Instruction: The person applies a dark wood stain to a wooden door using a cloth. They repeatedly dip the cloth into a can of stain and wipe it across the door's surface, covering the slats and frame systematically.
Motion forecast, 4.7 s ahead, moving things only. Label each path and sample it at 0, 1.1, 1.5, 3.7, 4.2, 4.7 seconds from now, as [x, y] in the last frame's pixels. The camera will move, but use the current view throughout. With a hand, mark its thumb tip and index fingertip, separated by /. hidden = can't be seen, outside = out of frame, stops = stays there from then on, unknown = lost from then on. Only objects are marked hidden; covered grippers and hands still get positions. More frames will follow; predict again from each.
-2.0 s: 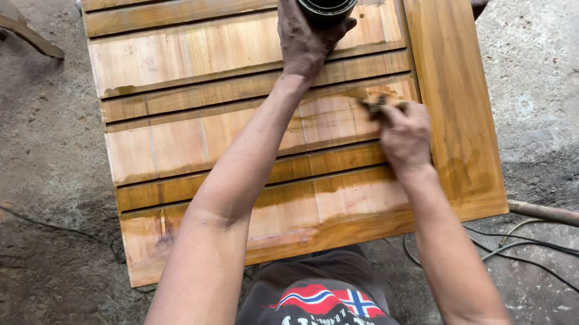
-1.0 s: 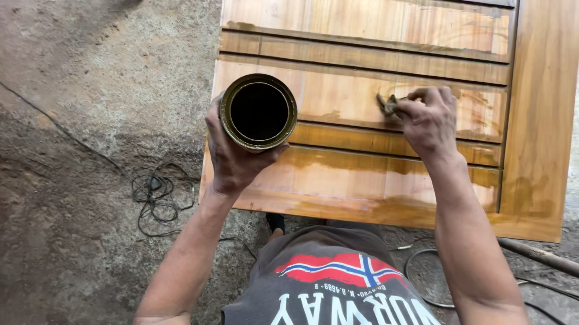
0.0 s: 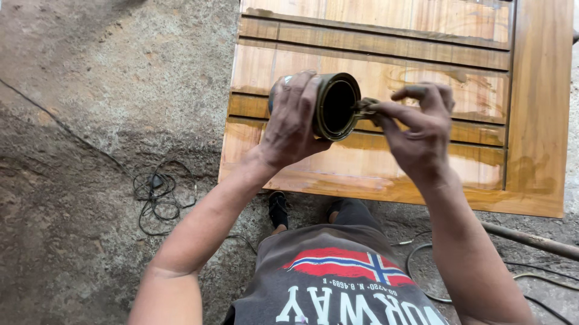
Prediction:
open metal can of stain: [317, 107] [351, 73] [294, 46] hidden hidden hidden
small stain-soaked cloth: [367, 110] [429, 99] [402, 99] hidden hidden [317, 84]
left hand: [337, 130]/[319, 79] [362, 103]/[339, 50] [320, 80]/[271, 27] unknown
right hand: [378, 116]/[379, 110] [434, 97]/[430, 103] [391, 121]/[393, 98] unknown

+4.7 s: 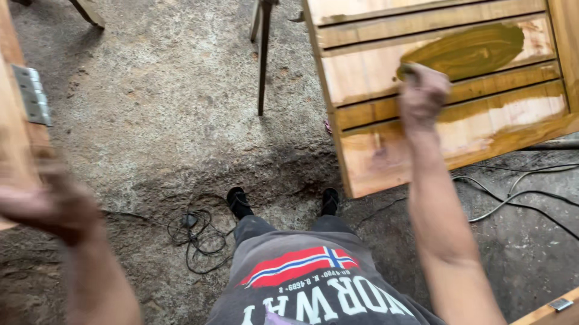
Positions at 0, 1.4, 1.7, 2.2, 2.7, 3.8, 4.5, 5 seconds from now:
small stain-soaked cloth: [406, 71] [372, 54] [386, 79] [346, 68] [363, 131] [438, 151] [360, 180] [340, 135]
right hand: [408, 78]/[407, 69] [370, 89]/[368, 59] [387, 106]/[374, 74] [346, 105]/[340, 74] [365, 169]/[362, 143] [424, 180]/[423, 150] [385, 212]/[374, 184] [337, 173]/[338, 140]

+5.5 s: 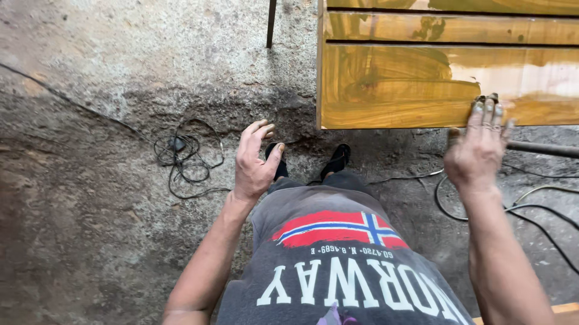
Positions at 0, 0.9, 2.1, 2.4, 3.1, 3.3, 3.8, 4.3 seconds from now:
small stain-soaked cloth: [483, 102] [427, 76] [520, 102] [507, 106] [478, 114] [500, 118] [344, 62] hidden
left hand: [280, 146]/[270, 125] [320, 128]/[316, 103] [411, 112]/[417, 84] [395, 110]/[401, 82] [301, 133]/[298, 111] [309, 138]/[306, 115] [279, 146]/[268, 124] [169, 122]/[155, 99]
right hand: [445, 126]/[463, 96] [424, 113]/[440, 82] [519, 130]/[540, 98] [486, 137]/[503, 107] [496, 122]/[489, 116] [500, 128]/[495, 117] [352, 62]/[341, 61] [323, 119]/[327, 119]

